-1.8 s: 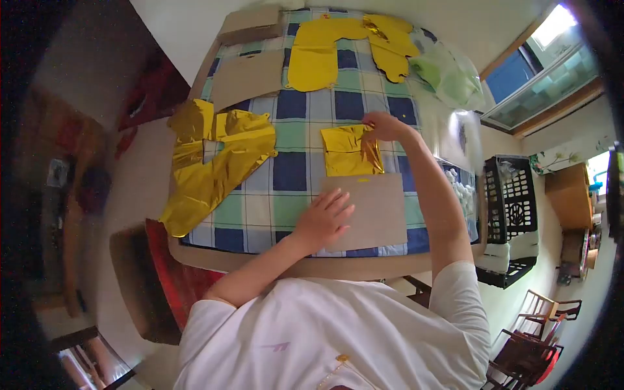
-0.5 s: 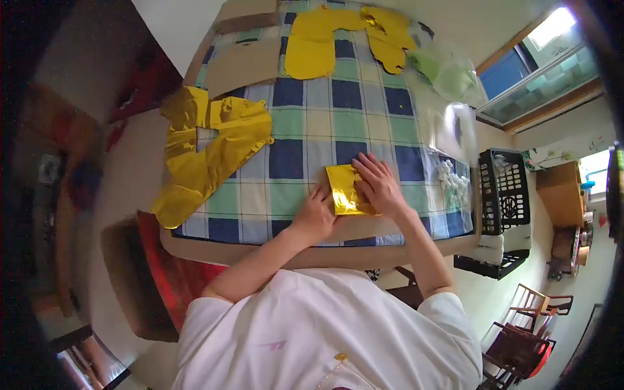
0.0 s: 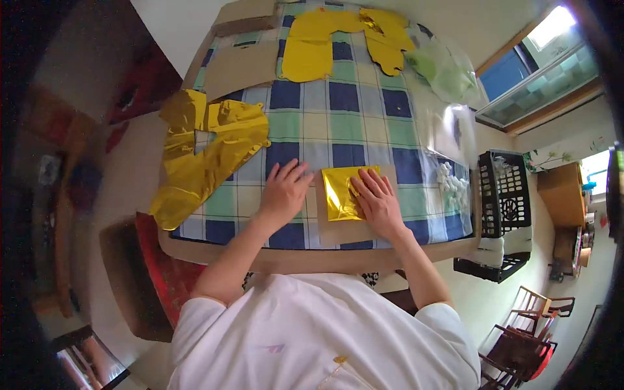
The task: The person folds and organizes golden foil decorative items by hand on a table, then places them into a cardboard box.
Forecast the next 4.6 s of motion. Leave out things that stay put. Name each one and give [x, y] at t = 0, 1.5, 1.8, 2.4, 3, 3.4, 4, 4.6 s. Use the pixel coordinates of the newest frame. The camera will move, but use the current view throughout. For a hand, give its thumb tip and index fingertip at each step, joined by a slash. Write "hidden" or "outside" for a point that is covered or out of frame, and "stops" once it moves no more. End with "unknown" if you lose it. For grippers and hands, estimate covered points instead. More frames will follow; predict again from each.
brown cardboard backing card: [357, 204] [357, 204] [357, 204] [357, 204] [361, 205] [361, 206] [437, 168] [354, 174]
left hand: [306, 188]/[309, 173] [352, 226]/[353, 206] [353, 203]/[350, 182] [347, 212]/[338, 177] stops
right hand: [361, 196]/[355, 178] [349, 189]/[356, 165] [350, 189]/[356, 165] [358, 191]/[362, 166] [399, 180]/[402, 171] [388, 191]/[400, 187] [468, 178]/[470, 178] [394, 170]/[395, 164]

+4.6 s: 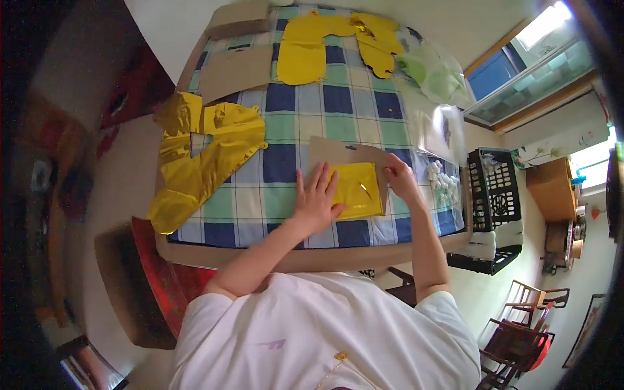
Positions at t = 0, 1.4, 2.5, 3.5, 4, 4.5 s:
folded gold foil balloon: [349, 191] [348, 180] stops
left hand: [342, 207]/[334, 173] [354, 184]/[352, 157] [338, 191]/[332, 154] [346, 208]/[351, 168] [338, 207]/[352, 173] [334, 204]/[351, 173]
right hand: [387, 169]/[388, 163] [363, 162]/[361, 145] [354, 169]/[365, 147] [356, 167]/[362, 147] unknown

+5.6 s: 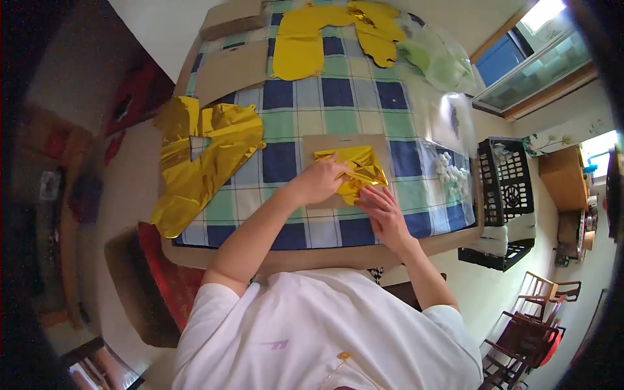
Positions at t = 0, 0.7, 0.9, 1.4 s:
right hand: [374, 216]/[359, 205] [372, 214]/[356, 199] stops

